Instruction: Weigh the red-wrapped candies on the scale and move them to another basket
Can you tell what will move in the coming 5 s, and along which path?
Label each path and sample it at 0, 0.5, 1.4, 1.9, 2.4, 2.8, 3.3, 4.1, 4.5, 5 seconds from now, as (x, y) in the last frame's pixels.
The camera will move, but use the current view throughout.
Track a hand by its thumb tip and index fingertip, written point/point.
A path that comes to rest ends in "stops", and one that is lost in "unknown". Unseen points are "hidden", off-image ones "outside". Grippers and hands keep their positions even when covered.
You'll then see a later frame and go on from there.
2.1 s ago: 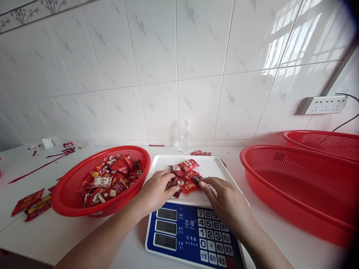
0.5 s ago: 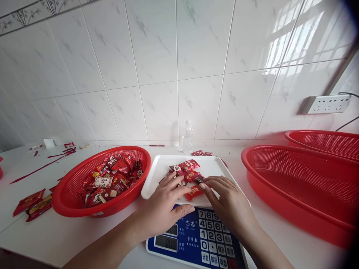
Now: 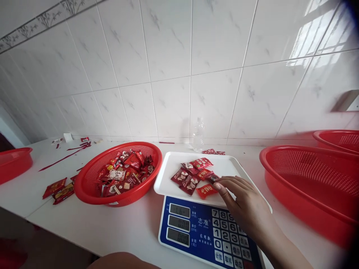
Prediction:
small dark-wrapped candy: (213, 179) (213, 178) (214, 178) (231, 173) (306, 177) hidden hidden hidden hidden hidden
bright orange-red candy: (206, 191) (206, 191) (206, 191) (206, 191) (206, 191) (206, 191) (203, 191) (248, 174) hidden hidden
right hand: (216, 184)/(213, 188) (216, 185)/(213, 186) (212, 180)/(211, 177) (232, 176)/(230, 174) (297, 176)/(301, 179) (266, 178)/(262, 175) (206, 193)/(196, 187) (247, 175)/(242, 173) (296, 177)/(290, 176) (304, 178)/(297, 179)

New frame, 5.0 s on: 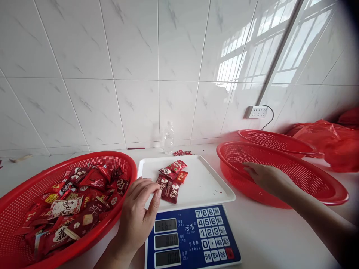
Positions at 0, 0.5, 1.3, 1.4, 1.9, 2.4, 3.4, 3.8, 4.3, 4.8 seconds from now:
red candy with gold print: (181, 177) (181, 177) (181, 177) (181, 177) (187, 181) (226, 163) hidden hidden hidden hidden
red and pink candy packet: (177, 167) (177, 167) (177, 167) (177, 167) (177, 167) (177, 167) (176, 168) (188, 170) (239, 162) (240, 174)
right hand: (247, 165)/(242, 166) (239, 168)/(235, 165) (202, 178)/(194, 170) (194, 185)/(184, 176) (189, 183)/(182, 182) (227, 162)/(222, 165) (180, 173)/(170, 165) (200, 170)/(188, 166) (254, 157)/(244, 156) (245, 161)/(237, 160)

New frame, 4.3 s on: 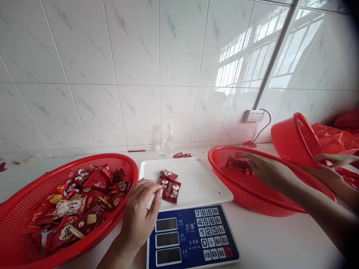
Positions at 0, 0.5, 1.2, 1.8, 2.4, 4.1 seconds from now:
red and pink candy packet: (237, 164) (238, 175) hidden hidden hidden hidden
small maroon and white candy: (168, 175) (168, 175) (168, 175) (166, 175) (183, 174) hidden
right hand: (251, 159)/(242, 158) (242, 163)/(235, 162) (220, 166)/(216, 165) (167, 179)/(167, 174) (188, 178)/(182, 172) unknown

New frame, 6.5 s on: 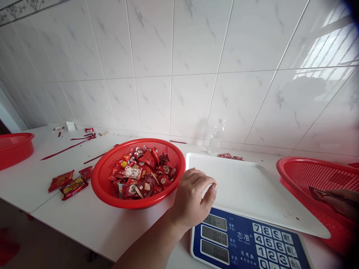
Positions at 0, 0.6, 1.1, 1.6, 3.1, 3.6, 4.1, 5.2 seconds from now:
left hand: (216, 185)/(220, 187) (216, 185)/(219, 187) (215, 185)/(219, 187) (217, 185)/(220, 187) (163, 159)/(161, 153) (170, 173)/(167, 169) (169, 182)/(174, 170) (167, 179)/(171, 178)

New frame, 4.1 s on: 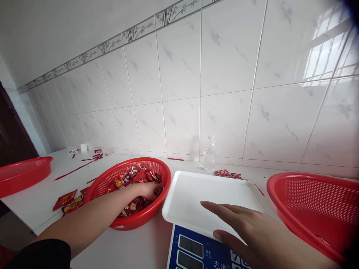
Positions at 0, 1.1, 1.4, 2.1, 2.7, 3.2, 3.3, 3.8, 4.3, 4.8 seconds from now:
handful of red-wrapped candies: hidden (146, 194) (147, 194) (142, 183) (160, 178) (205, 203) (205, 205) (210, 207) stops
left hand: (158, 202)/(165, 189) (153, 199)/(159, 197) (155, 205)/(160, 201) (149, 180)/(149, 178) (173, 169)/(169, 167) (207, 187)/(206, 183) (207, 194)/(205, 184) (216, 223)/(207, 187) (194, 209)/(198, 207) (201, 210)/(201, 201)
right hand: (216, 225)/(199, 202) (216, 226)/(199, 202) (217, 226)/(199, 204) (215, 227)/(199, 203) (216, 219)/(203, 197) (224, 207)/(213, 191) (225, 208)/(213, 193) (229, 216)/(218, 216) (223, 211)/(214, 211) (226, 214)/(212, 213)

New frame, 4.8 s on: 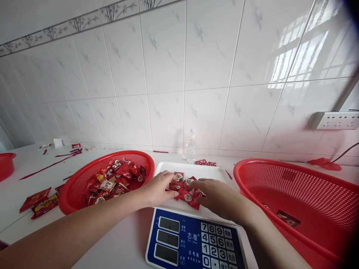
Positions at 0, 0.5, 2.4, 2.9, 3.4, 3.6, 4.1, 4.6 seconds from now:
left hand: (179, 194)/(179, 187) (174, 181)/(176, 180) unknown
right hand: (198, 194)/(188, 196) (193, 198)/(186, 204) (193, 193)/(184, 181) stops

